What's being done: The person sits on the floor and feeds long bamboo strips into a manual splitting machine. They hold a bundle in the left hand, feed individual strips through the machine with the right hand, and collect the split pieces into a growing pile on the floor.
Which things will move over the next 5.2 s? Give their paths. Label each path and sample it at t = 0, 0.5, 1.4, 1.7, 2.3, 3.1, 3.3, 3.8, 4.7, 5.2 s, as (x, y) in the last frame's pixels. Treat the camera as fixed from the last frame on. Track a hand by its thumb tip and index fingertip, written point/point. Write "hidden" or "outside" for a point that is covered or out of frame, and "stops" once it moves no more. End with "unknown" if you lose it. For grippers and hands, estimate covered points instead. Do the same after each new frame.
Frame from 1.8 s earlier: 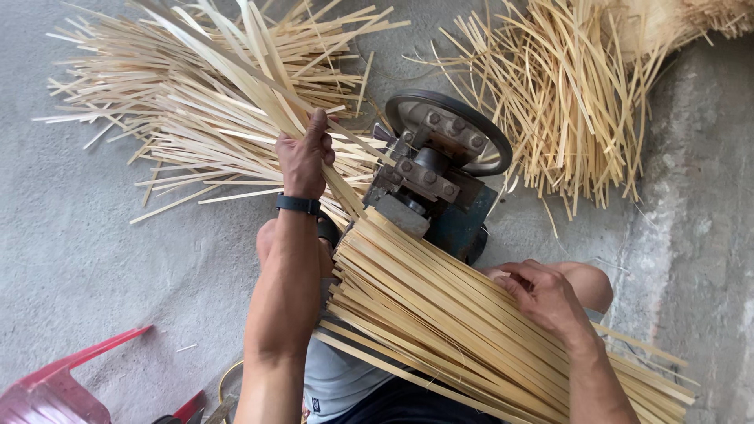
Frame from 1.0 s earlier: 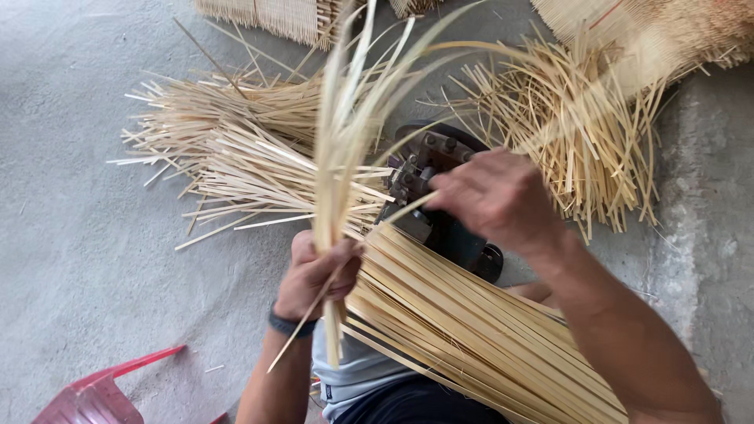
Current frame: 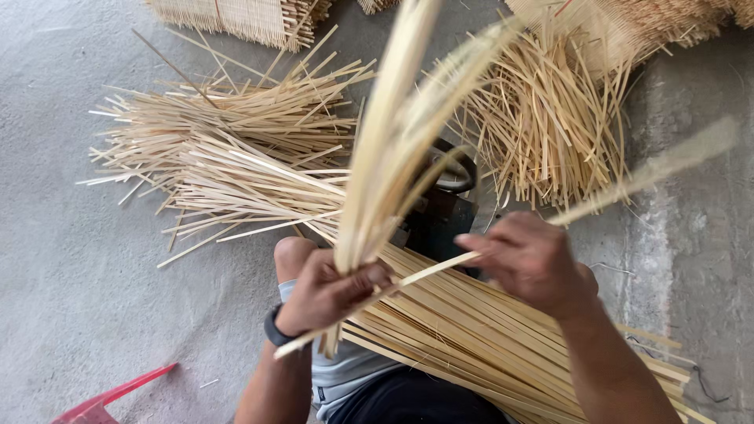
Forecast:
bunch of thin split bamboo strips: (379, 171) (164, 211) (231, 210) (251, 203) (246, 210) (254, 207) (260, 207) (258, 205) (264, 165) (248, 149)
single bamboo strip: (518, 236) (569, 266) hidden hidden hidden hidden hidden hidden hidden hidden
single bamboo strip: hidden hidden (587, 280) (563, 271) hidden hidden hidden hidden hidden hidden
single bamboo strip: hidden hidden hidden hidden hidden (589, 268) (550, 260) hidden hidden hidden
single bamboo strip: hidden hidden hidden hidden hidden hidden hidden (556, 297) (487, 237) hidden
left hand: (375, 276)/(389, 279) (238, 232)/(250, 220) (285, 237)/(294, 233) (300, 236)/(309, 232) (299, 242)/(305, 239) (309, 241)/(314, 239) (312, 243)/(317, 239) (311, 241)/(317, 238) (310, 199)/(321, 196) (290, 173)/(299, 170)
right hand: (465, 265)/(463, 243) (529, 257)/(540, 252) (554, 268)/(553, 265) (484, 251)/(488, 240) (484, 290)/(484, 282) (518, 251)/(527, 244) (472, 254)/(474, 243) (511, 274)/(510, 269) (467, 279)/(469, 275) (486, 296)/(487, 285)

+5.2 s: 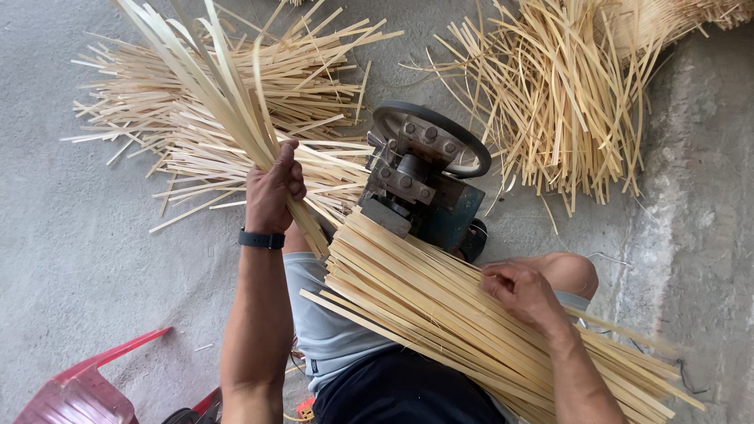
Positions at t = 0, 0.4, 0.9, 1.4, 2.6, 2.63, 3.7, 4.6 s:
bunch of thin split bamboo strips: (242, 118) (265, 111) (682, 130) (725, 55) hidden hidden hidden hidden
large bundle of flat bamboo strips: (483, 324) (483, 324) (483, 324) (483, 324) (495, 329) stops
left hand: (286, 147)/(297, 143) (309, 142)/(316, 147) (551, 264)/(535, 236) (462, 309)/(456, 270) (394, 302)/(403, 294) (396, 303)/(404, 295) (431, 257)/(436, 245) (335, 180)/(333, 175)
right hand: (483, 283)/(485, 273) (479, 284)/(486, 281) (595, 188)/(608, 153) (716, 57)/(717, 67) (452, 291)/(471, 254) (458, 287)/(471, 257) (501, 279)/(502, 273) (575, 273)/(574, 273)

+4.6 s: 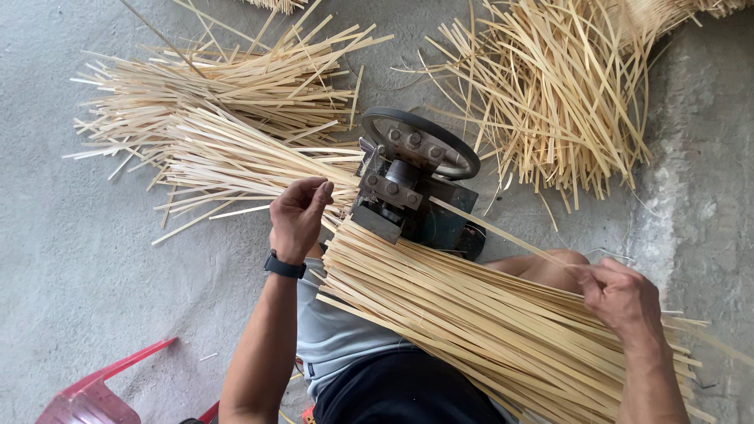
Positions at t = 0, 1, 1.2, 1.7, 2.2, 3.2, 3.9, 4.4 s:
single bamboo strip: hidden hidden hidden (584, 270) (511, 230) hidden hidden hidden
single bamboo strip: hidden hidden hidden hidden hidden hidden (585, 270) (520, 243)
left hand: (328, 188)/(326, 183) (335, 159)/(321, 157) (333, 160)/(321, 158) (326, 166)/(321, 163) (334, 158)/(334, 155) (345, 152)/(345, 155) (292, 136)/(302, 129) (339, 146)/(334, 145)
right hand: (574, 271)/(573, 271) (481, 273)/(484, 269) (483, 284)/(487, 282) (567, 265)/(570, 256) (461, 258)/(464, 252) (474, 244)/(483, 225) (536, 255)/(536, 253) (470, 255)/(474, 243)

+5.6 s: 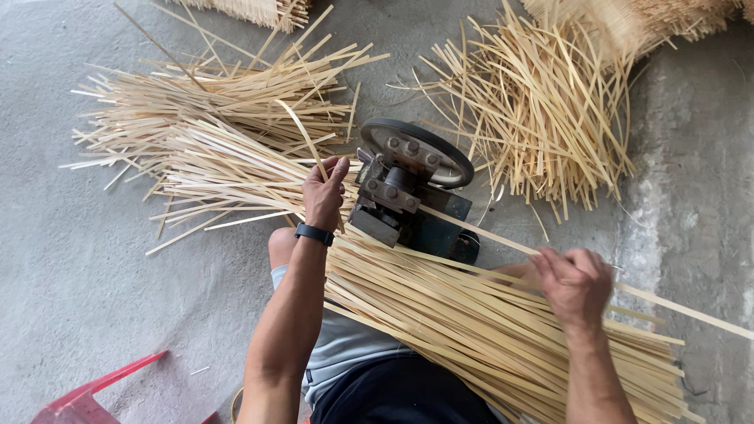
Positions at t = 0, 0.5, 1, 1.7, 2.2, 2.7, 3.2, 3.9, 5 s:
small bunch of thin bamboo strips: (309, 144) (303, 139) (303, 143) (308, 132) (267, 129) (284, 139) (285, 150) (525, 174) (263, 159)
single bamboo strip: (583, 271) (468, 230) hidden hidden hidden hidden hidden hidden hidden
single bamboo strip: hidden hidden (576, 273) (456, 224) hidden hidden hidden hidden hidden
left hand: (344, 161)/(341, 160) (328, 156)/(338, 163) (323, 159)/(332, 163) (336, 152)/(346, 154) (297, 146)/(310, 144) (300, 152)/(316, 155) (315, 163)/(319, 175) (468, 259)/(479, 254) (282, 177)/(300, 190)
right hand: (531, 262)/(543, 253) (469, 269)/(475, 256) (557, 270)/(559, 263) (483, 277)/(495, 256) (495, 301)/(495, 300) (588, 276)/(592, 272) (580, 277)/(582, 274) (561, 165)/(549, 163) (466, 253)/(472, 245)

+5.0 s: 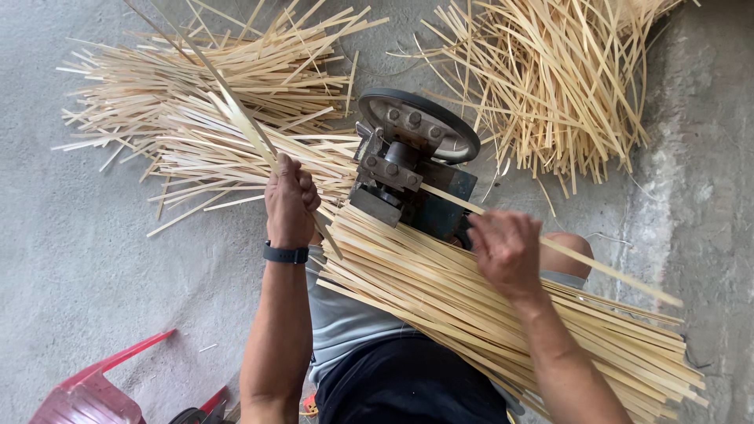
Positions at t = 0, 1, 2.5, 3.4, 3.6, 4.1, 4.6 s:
small bunch of thin bamboo strips: (257, 135) (271, 131) (288, 132) (287, 130) (285, 130) (291, 130) (297, 125)
single bamboo strip: hidden hidden hidden (574, 263) (592, 253) (488, 202) hidden
left hand: (278, 154)/(297, 167) (303, 153)/(318, 158) (329, 148)/(334, 146) (322, 141)/(327, 141) (323, 142)/(327, 143) (328, 145)/(331, 147) (334, 143)/(339, 146)
right hand: (471, 230)/(477, 221) (504, 221)/(510, 216) (491, 218)/(491, 210) (539, 254)/(537, 248) (543, 234)/(549, 231) (453, 261)/(455, 257) (531, 227)/(538, 227)

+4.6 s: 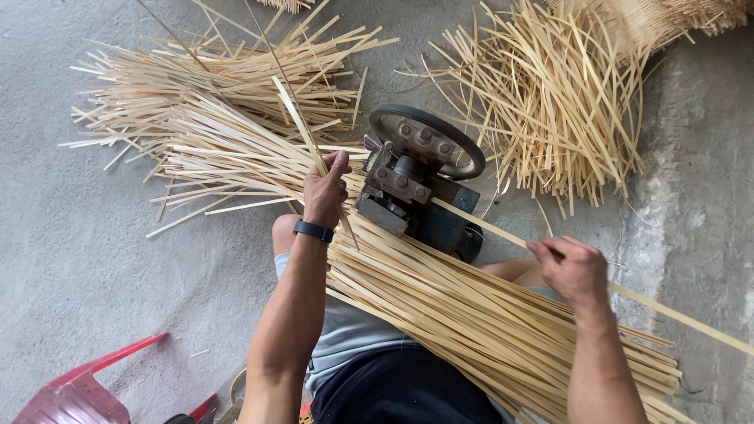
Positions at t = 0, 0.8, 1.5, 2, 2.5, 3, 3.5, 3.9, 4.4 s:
small bunch of thin bamboo strips: (306, 135) (306, 138) (309, 132) (308, 112) (219, 115) (285, 126) (288, 112) (256, 126) (308, 121)
single bamboo strip: hidden hidden hidden hidden (585, 271) (507, 238) hidden hidden hidden
single bamboo strip: hidden hidden hidden hidden hidden hidden (586, 307) (581, 269) (474, 223)
left hand: (341, 154)/(346, 157) (342, 155)/(344, 158) (350, 149)/(347, 150) (332, 127)/(343, 131) (241, 117)/(256, 124) (325, 136)/(323, 144) (319, 131)/(333, 142) (286, 130)/(292, 142) (334, 132)/(338, 139)
right hand: (530, 245)/(537, 246) (482, 277)/(482, 276) (487, 237)/(496, 228) (478, 279)/(485, 274) (573, 266)/(579, 265) (503, 242)/(514, 228) (498, 279)/(499, 272) (547, 263)/(556, 257) (496, 258)/(507, 245)

